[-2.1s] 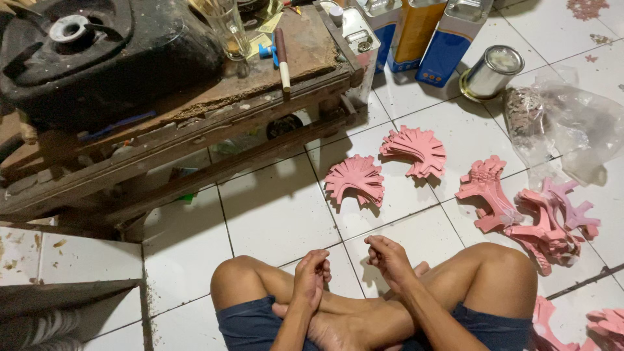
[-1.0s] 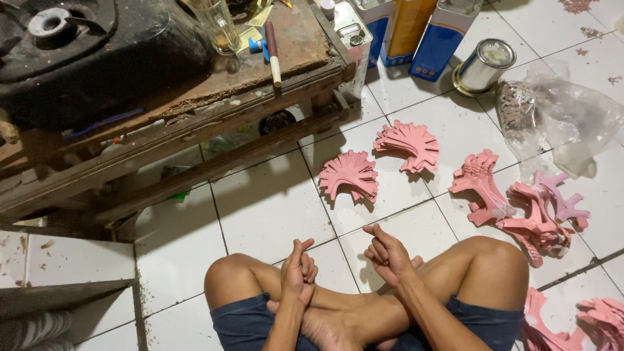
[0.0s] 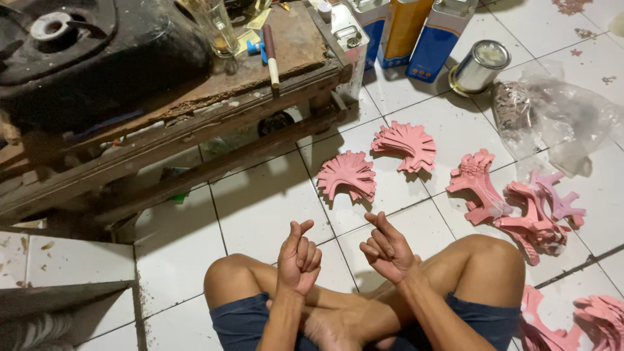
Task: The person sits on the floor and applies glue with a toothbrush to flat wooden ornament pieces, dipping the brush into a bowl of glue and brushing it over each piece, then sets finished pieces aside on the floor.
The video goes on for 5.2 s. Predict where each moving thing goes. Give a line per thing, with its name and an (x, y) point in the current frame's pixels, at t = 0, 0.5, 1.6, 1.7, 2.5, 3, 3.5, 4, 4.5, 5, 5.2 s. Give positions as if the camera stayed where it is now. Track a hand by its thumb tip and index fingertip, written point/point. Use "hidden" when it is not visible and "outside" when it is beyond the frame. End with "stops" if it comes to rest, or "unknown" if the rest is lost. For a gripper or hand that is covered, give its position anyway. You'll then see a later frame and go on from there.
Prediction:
smaller stack of pink and tan cutouts: (346, 174) (346, 174) (340, 176) (341, 175) (287, 188) (161, 321) outside stops
larger stack of pink and tan cutouts: (408, 144) (408, 144) (408, 144) (408, 144) (397, 144) (357, 177) (243, 305) (259, 267) (272, 275) (203, 287) (202, 288)
left hand: (289, 226)/(312, 225) (297, 224)/(318, 224) (344, 188)/(348, 197) (343, 188)/(346, 194) (287, 215)/(294, 205) (174, 344)/(178, 315) (204, 300)/(222, 288) (267, 269)/(272, 257) (280, 282)/(267, 261) (211, 294)/(210, 285) (206, 295)/(192, 296)
right hand: (386, 214)/(369, 218) (387, 212)/(370, 216) (349, 185)/(350, 184) (352, 181)/(352, 177) (397, 156)/(404, 157) (363, 191)/(367, 177) (267, 291)/(264, 292) (300, 234)/(298, 211) (296, 265)/(290, 240) (324, 210)/(323, 199) (276, 191)/(272, 182)

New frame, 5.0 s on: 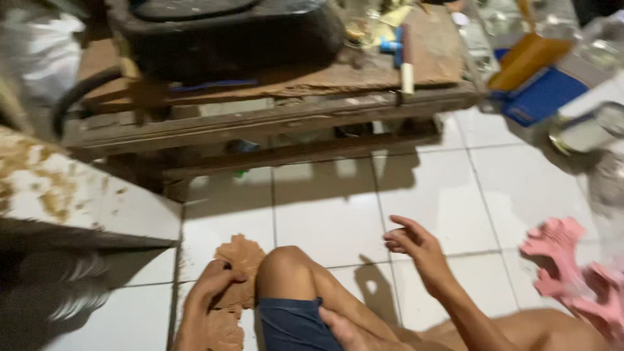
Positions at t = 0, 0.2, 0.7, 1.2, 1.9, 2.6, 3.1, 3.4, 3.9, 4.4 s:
blue toothbrush: (215, 85) (215, 85) (212, 91) (365, 204) (387, 251) (355, 236) (340, 230) (335, 227) (374, 238) (371, 237)
silver tin can: (593, 129) (593, 129) (593, 129) (593, 129) (584, 130) (389, 244) (372, 247) (372, 247) (398, 242) (430, 225)
round glue bowl: (564, 139) (564, 139) (564, 139) (564, 139) (558, 138) (466, 202) (399, 250) stops
left hand: (246, 277)/(244, 266) (242, 277)/(227, 273) (302, 247)/(295, 234) (366, 207)/(375, 208) (390, 253)/(387, 259) (371, 238)/(374, 236) (362, 242)/(363, 239) (361, 242)/(362, 239) (382, 249)/(383, 249) (382, 248)/(383, 249)
right hand: (396, 233)/(392, 219) (357, 201)/(353, 190) (247, 98)/(240, 91) (388, 229)/(387, 223) (570, 120)/(619, 116) (409, 272)/(424, 230) (575, 213)/(567, 183) (619, 218)/(623, 201) (416, 277)/(419, 214) (449, 247)/(464, 194)

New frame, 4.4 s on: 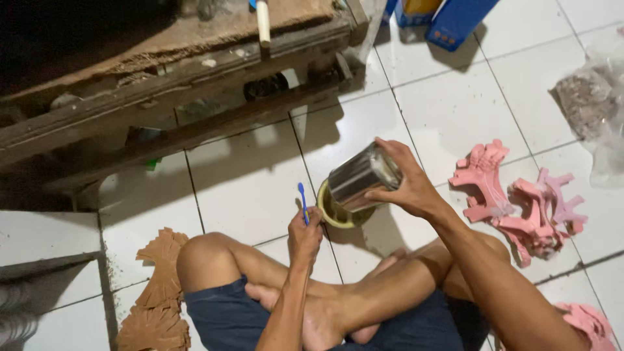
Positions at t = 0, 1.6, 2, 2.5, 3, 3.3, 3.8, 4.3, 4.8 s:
larger stack of pink and tan cutouts: (163, 265) (163, 265) (163, 265) (163, 265) (163, 265) (163, 265) (163, 265) (179, 257) (153, 234)
blue toothbrush: (303, 203) (298, 211) (277, 212) (272, 216) (270, 223) (297, 189) (335, 201) (383, 205) (382, 204)
silver tin can: (364, 177) (511, 83) (322, 142) (375, 136) (411, 40) (404, 43) stops
left hand: (318, 211)/(321, 212) (308, 218)/(309, 217) (292, 218)/(293, 210) (289, 221)/(290, 212) (280, 225)/(282, 217) (307, 200)/(308, 189) (285, 229)/(273, 209) (191, 260)/(175, 260) (173, 245)/(160, 240)
right hand: (368, 200)/(377, 141) (464, 160)/(496, 62) (311, 168)/(323, 106) (360, 145)/(387, 101) (384, 40)/(420, 9) (351, 160)/(349, 142) (344, 219)/(335, 214) (388, 226)/(382, 218) (388, 225)/(382, 217)

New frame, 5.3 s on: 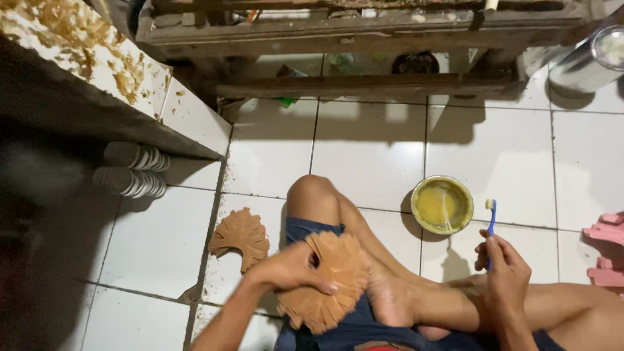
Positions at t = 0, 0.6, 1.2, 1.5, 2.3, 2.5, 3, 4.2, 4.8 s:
smaller stack of pink and tan cutouts: (240, 235) (240, 234) (224, 179) (370, 166) (368, 176) (355, 147) (264, 225) (282, 220) (282, 220)
larger stack of pink and tan cutouts: (330, 279) (328, 286) (328, 286) (328, 286) (328, 286) (328, 286) (328, 286) (335, 255) (351, 297)
blue toothbrush: (491, 219) (488, 220) (485, 220) (493, 218) (468, 216) (472, 217) (478, 211) (478, 203) (471, 183)
left hand: (338, 286)/(347, 250) (245, 238)/(230, 249) (253, 189)/(234, 171) (366, 180)/(361, 138) (362, 190)/(352, 168) (353, 161)/(340, 136) (259, 231)/(246, 217) (333, 297)/(330, 283) (341, 293)/(335, 280)
right hand: (491, 240)/(483, 234) (487, 241)/(480, 234) (483, 241)/(477, 233) (492, 240)/(486, 232) (473, 239)/(474, 228) (479, 240)/(479, 229) (485, 232)/(482, 223) (462, 215)/(462, 211) (467, 195)/(470, 202)

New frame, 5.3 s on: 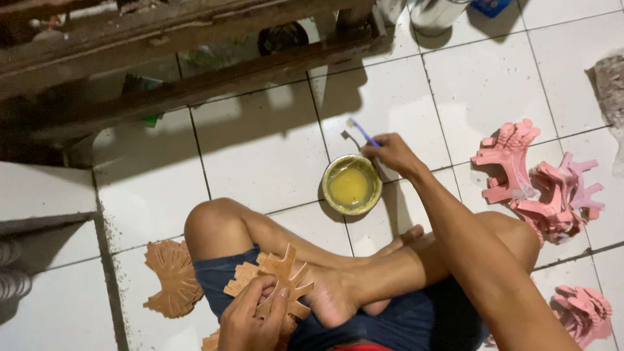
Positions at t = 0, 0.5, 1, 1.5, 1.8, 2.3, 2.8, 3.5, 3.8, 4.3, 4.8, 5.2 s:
blue toothbrush: (364, 134) (435, 123) (444, 153) (355, 185) (370, 184) (560, 165) (387, 182) (373, 176) (379, 178) (406, 212) (390, 219) (383, 232)
single tan pronged cutout: (285, 282) (290, 280) (286, 277) (284, 273) (282, 271) (281, 250) (310, 222) (299, 216) (307, 219) (346, 265) (346, 283) (348, 282)
left hand: (284, 289)/(275, 281) (287, 287)/(279, 276) (278, 281)/(276, 274) (281, 279)/(280, 269) (279, 277)/(279, 263) (274, 253)/(276, 238) (306, 222)/(311, 211) (294, 216)/(297, 207) (308, 218)/(311, 208) (348, 256)/(352, 228) (350, 267)/(349, 235) (348, 265)/(349, 233)
right hand: (362, 150)/(362, 154) (436, 125)/(426, 140) (426, 181)/(413, 182) (371, 195)/(364, 184) (388, 198)/(381, 188) (568, 205)/(566, 187) (405, 208)/(396, 193) (385, 198)/(379, 186) (392, 197)/(385, 186) (424, 241)/(415, 218) (407, 251)/(399, 226) (409, 254)/(400, 230)

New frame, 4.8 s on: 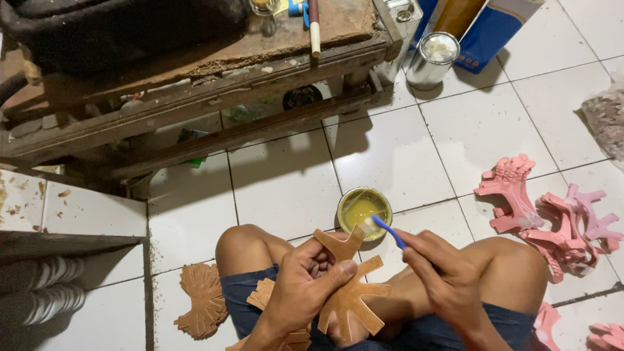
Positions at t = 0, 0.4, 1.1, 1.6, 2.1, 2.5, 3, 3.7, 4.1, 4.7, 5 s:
blue toothbrush: (388, 230) (382, 242) (380, 249) (420, 241) (392, 243) (434, 219) (374, 218) (492, 212) (392, 245) (396, 242) (431, 209)
single tan pronged cutout: (349, 282) (351, 282) (351, 291) (346, 273) (341, 271) (334, 269) (309, 262) (321, 257) stops
left hand: (351, 266)/(352, 242) (350, 265)/(352, 241) (350, 269)/(353, 245) (345, 269)/(349, 251) (342, 265)/(353, 252) (334, 263)/(342, 247) (317, 263)/(321, 251) (335, 265)/(341, 255) (346, 274)/(350, 255) (347, 273)/(351, 248) (342, 273)/(342, 252)
right hand: (404, 259)/(395, 236) (406, 261)/(396, 239) (406, 263)/(396, 244) (440, 262)/(428, 246) (414, 266)/(402, 249) (445, 241)/(438, 224) (390, 229)/(386, 219) (500, 240)/(499, 225) (412, 264)/(406, 242) (410, 267)/(402, 245) (446, 232)/(440, 216)

